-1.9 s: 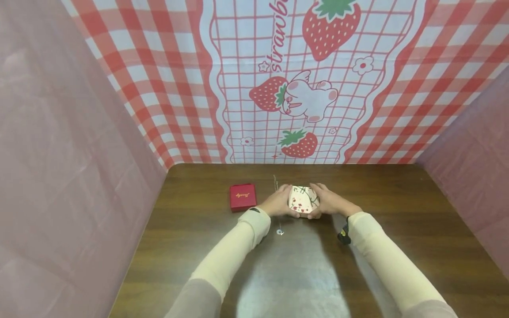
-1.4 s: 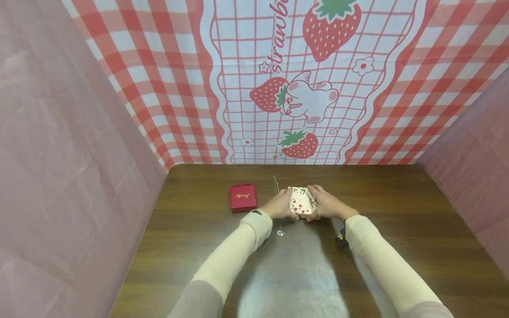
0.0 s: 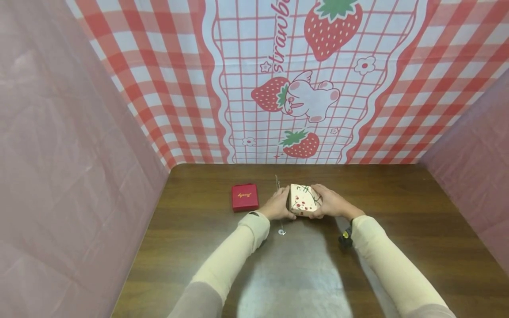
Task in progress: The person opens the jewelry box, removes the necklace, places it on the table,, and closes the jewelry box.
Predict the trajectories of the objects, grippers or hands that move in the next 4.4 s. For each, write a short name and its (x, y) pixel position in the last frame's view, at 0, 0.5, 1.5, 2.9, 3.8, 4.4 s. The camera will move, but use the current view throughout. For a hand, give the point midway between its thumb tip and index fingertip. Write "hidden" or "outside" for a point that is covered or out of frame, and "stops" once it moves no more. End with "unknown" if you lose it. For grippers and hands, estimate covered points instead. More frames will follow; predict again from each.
cream floral box lid: (305, 199) (305, 196) (306, 195) (306, 194) (307, 191) (313, 186)
cream jewelry box base: (302, 213) (303, 210) (303, 208) (303, 208) (304, 206) (302, 198)
right hand: (314, 200) (316, 196) (315, 197) (315, 196) (316, 194) (322, 190)

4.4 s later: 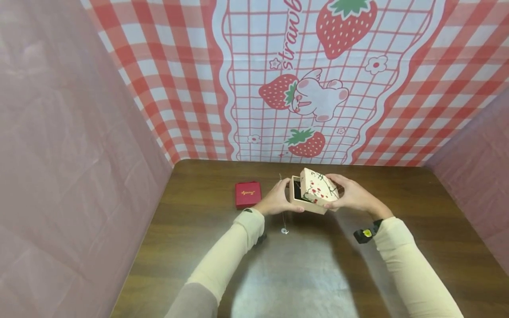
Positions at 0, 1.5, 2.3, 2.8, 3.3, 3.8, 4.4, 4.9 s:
cream floral box lid: (319, 186) (342, 181) (350, 182) (356, 189) (355, 194) (358, 196) (359, 197) (362, 196)
black velvet insert pad: (297, 190) (308, 194) (310, 195) stops
right hand: (328, 190) (347, 183) (353, 188) (362, 193) (364, 197) (367, 198) (368, 196) (364, 187)

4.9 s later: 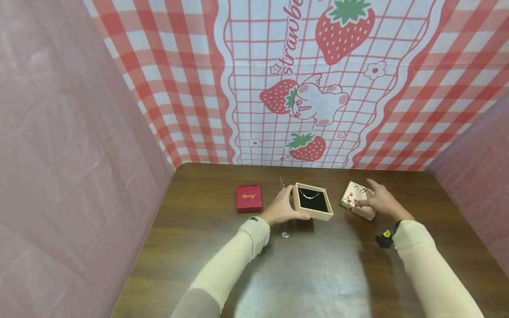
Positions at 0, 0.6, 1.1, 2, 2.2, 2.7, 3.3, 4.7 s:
cream jewelry box base: (313, 201) (313, 202) (313, 201) (313, 201) (314, 201) (314, 203) (316, 205) (318, 217)
black velvet insert pad: (313, 201) (313, 201) (313, 201) (313, 200) (313, 200) (314, 202) (316, 204) (318, 216)
thin silver necklace with curved bar: (310, 197) (310, 197) (310, 197) (311, 196) (311, 197) (312, 199) (314, 201) (316, 214)
left hand: (306, 200) (307, 200) (307, 199) (308, 200) (307, 199) (307, 201) (309, 204) (311, 213)
right hand: (364, 191) (352, 185) (342, 187) (330, 195) (328, 197) (326, 202) (329, 204) (330, 216)

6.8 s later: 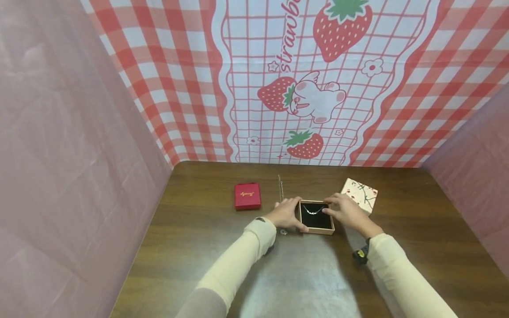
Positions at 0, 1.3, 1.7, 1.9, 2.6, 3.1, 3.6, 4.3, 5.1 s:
thin silver necklace with curved bar: (313, 213) (310, 211) (310, 209) (310, 208) (312, 203) stops
right hand: (326, 206) (317, 214) (316, 210) (316, 208) (318, 201) stops

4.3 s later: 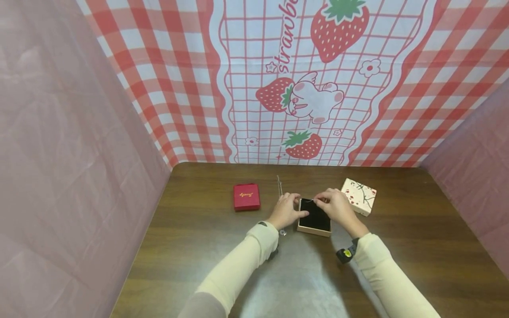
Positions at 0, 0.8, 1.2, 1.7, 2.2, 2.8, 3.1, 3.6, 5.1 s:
right hand: (319, 200) (319, 200) (319, 200) (320, 199) (321, 195) (323, 193) (323, 191) (324, 190) (319, 186)

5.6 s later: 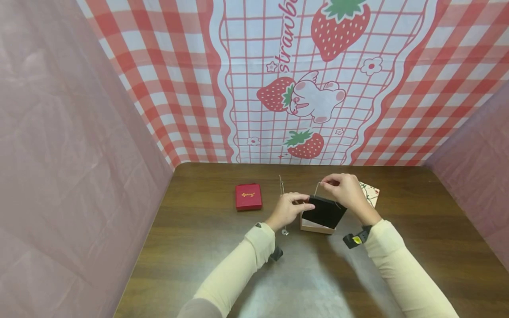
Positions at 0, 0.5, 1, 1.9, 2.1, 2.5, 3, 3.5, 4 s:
black velvet insert pad: (324, 213) (320, 209) (318, 206) (313, 204) stops
thin silver necklace with curved bar: (318, 186) (324, 185) (329, 185) (337, 183) (338, 183) (340, 178) (344, 175) (350, 174) (357, 175)
left hand: (317, 202) (313, 199) (309, 198) (304, 197) stops
right hand: (326, 183) (331, 184) (335, 182) (344, 178) (346, 175) (349, 166) (353, 160) (359, 158) (364, 160)

